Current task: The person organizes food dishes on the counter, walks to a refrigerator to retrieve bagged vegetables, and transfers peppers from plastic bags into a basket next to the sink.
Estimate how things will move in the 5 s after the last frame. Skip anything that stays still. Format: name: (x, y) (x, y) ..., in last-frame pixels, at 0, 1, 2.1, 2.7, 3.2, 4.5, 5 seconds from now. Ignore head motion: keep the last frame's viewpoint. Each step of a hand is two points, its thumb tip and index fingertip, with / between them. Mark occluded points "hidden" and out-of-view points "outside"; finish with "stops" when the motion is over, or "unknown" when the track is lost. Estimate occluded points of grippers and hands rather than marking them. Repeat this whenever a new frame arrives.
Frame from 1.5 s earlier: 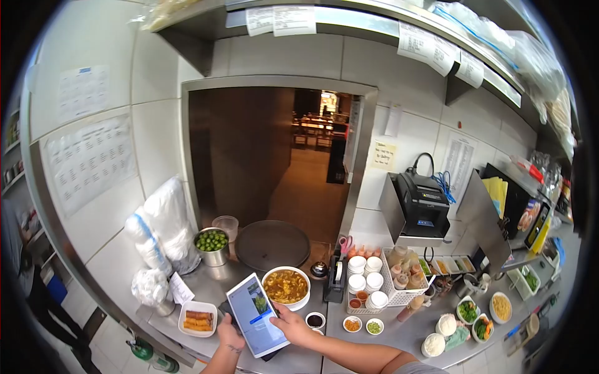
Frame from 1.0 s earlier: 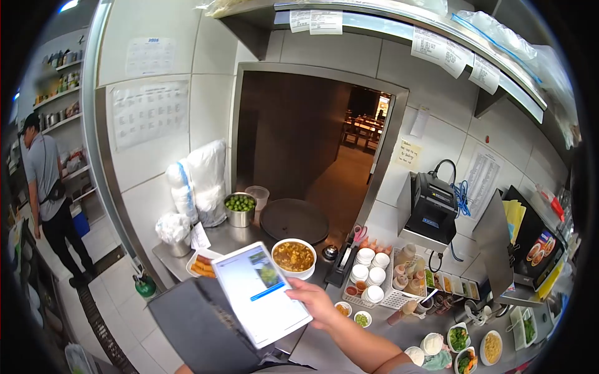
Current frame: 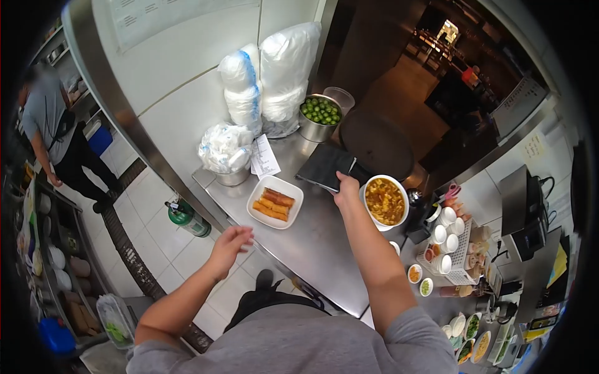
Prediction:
tablet with black cover: (327, 166) (298, 157) stops
left hand: (247, 231)/(250, 228) (288, 237)/(288, 220) (406, 345)/(415, 336) (346, 326)/(351, 319) (230, 278)/(229, 271) (245, 211)/(239, 199) (271, 234)/(278, 226)
right hand: (336, 168)/(336, 167) (367, 336)/(363, 332) (433, 364)/(431, 363) outside/(361, 373) (429, 224)/(432, 222) (356, 220)/(350, 216) (350, 274)/(350, 269)

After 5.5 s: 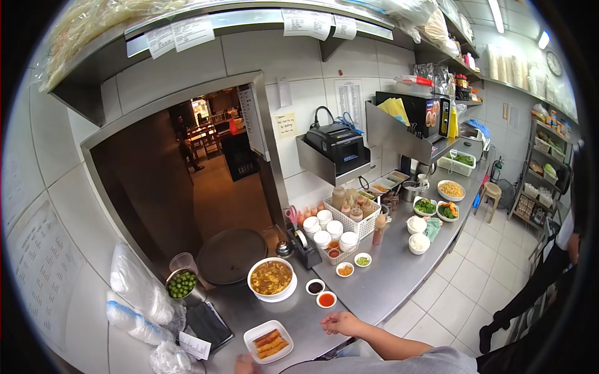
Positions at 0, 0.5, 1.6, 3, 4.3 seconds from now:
white dish of spring rolls: (269, 342) (269, 342) (255, 325) (236, 304) (236, 304)
small bowl of white rice: (418, 243) (418, 241) (357, 294) (249, 329) (249, 329)
small bowl of white rice: (416, 224) (416, 224) (416, 224) (411, 225) (303, 331)
left hand: (252, 358)/(253, 355) (334, 303)/(335, 308) (245, 340)/(241, 336) (391, 278)/(382, 270) (340, 329)/(337, 329)
right hand: (327, 324)/(322, 321) (413, 245)/(424, 229) (360, 299)/(350, 270) (411, 230)/(413, 210) (402, 245)/(405, 237)

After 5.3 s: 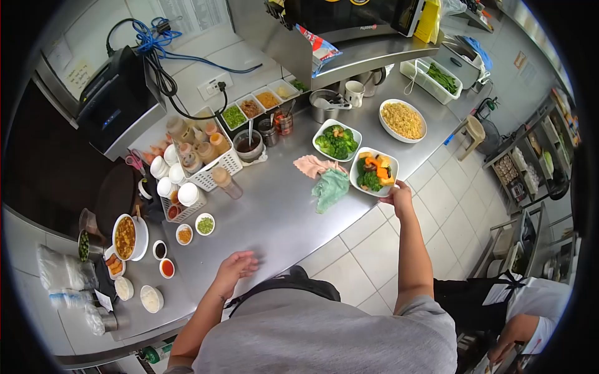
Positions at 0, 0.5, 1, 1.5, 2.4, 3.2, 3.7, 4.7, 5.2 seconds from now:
small bowl of white rice: (152, 299) (152, 299) (152, 299) (150, 296) (133, 311) stops
dish of mixed vegetables with carrots: (374, 172) (280, 236) (253, 240) (253, 240) (253, 240) (209, 282) (162, 305) stops
white dish of broccoli: (337, 141) (337, 141) (335, 141) (313, 159) (135, 281) stops
pink and green cleaning cloths: (324, 180) (324, 180) (324, 180) (324, 180) (324, 180) (324, 180) (324, 180) (285, 196) (209, 261)
left hand: (248, 256)/(252, 253) (257, 251)/(253, 241) (209, 282)/(199, 274) (153, 290)/(128, 294) (139, 325)/(124, 318) (140, 302)/(145, 298) (134, 318)/(142, 312) (203, 331)/(206, 330) (219, 334)/(219, 331)
right hand: (390, 189)/(391, 180) (308, 240)/(306, 227) (350, 153)/(346, 155) (345, 171)/(339, 165) (161, 293)/(169, 280) (225, 296)/(229, 284) (175, 307)/(175, 299) (276, 194)/(278, 177) (201, 281)/(190, 261)

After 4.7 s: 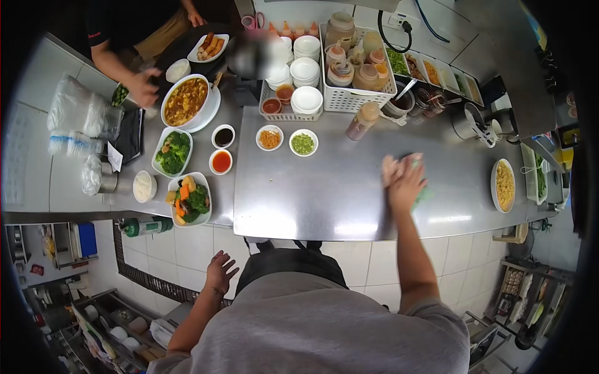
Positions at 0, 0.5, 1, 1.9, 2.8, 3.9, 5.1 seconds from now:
pink and green cleaning cloths: (404, 176) (285, 186) (390, 201) (437, 196) stops
paper order ticket: hidden hidden hidden hidden (291, 208) (288, 203) (94, 151)
left hand: (223, 252)/(222, 249) (240, 266)/(239, 259) (152, 174)/(152, 159) unknown
right hand: (397, 168)/(410, 155) (262, 203)/(264, 174) (386, 207)/(381, 199) (330, 216)/(337, 200) (324, 220)/(327, 211) (291, 218)/(291, 215) (225, 200)/(224, 195)

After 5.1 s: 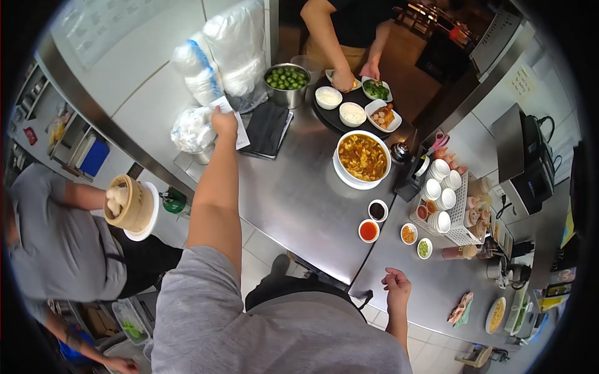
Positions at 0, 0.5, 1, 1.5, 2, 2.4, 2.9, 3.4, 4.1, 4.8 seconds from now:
paper order ticket: (223, 108) (235, 107) (234, 122) (232, 130) stops
squeeze bottle of brown sauce: (461, 252) (461, 252) (461, 252) (464, 252) (404, 215) (311, 169) (306, 165) (292, 174) (362, 232) (400, 279)
bamboo steamer of dumplings: (124, 201) (124, 201) (124, 201) (124, 201) (124, 201) (258, 178) (241, 162) (216, 148) (291, 172) (291, 172)
left hand: (231, 108)/(220, 104) (240, 107)/(229, 102) (241, 126)/(233, 120) (356, 218)/(349, 187) (241, 169)/(225, 155) (235, 165)/(231, 163) (216, 152)/(215, 156) (190, 138)/(192, 142) (222, 166)/(223, 169) (264, 128)/(249, 118)
right hand: (390, 273)/(388, 269) (391, 270)/(388, 265) (415, 266)/(418, 260) (460, 246)/(469, 244) (399, 227)/(414, 200) (303, 169)/(299, 163) (318, 170)/(310, 153) (286, 177)/(280, 170) (349, 243)/(365, 223) (395, 272)/(408, 272)

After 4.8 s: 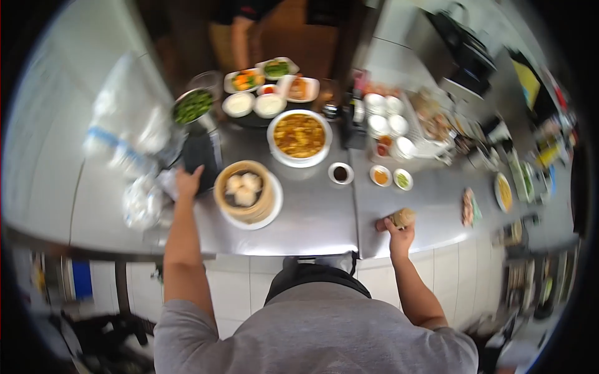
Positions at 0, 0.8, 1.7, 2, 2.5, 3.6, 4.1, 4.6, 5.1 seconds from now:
tablet with black cover: (200, 154) (196, 108) hidden hidden hidden hidden hidden hidden hidden
squeeze bottle of brown sauce: (397, 221) (419, 216) (419, 216) (419, 216) (428, 209) (423, 153) stops
left hand: (198, 164)/(180, 163) (178, 126)/(171, 110) (502, 231)/(502, 221) (451, 240)/(446, 230) (446, 216)/(437, 199) (409, 225)/(404, 214) (402, 220)/(396, 212) (403, 216)/(397, 209) (411, 218)/(404, 213)
right hand: (388, 217)/(400, 211) (441, 230)/(457, 220) (565, 113)/(563, 108) (563, 109)/(562, 110) (531, 169)/(532, 151) (437, 120)/(436, 116) (472, 114)/(470, 114) (441, 92)/(437, 87) (439, 105)/(433, 96)

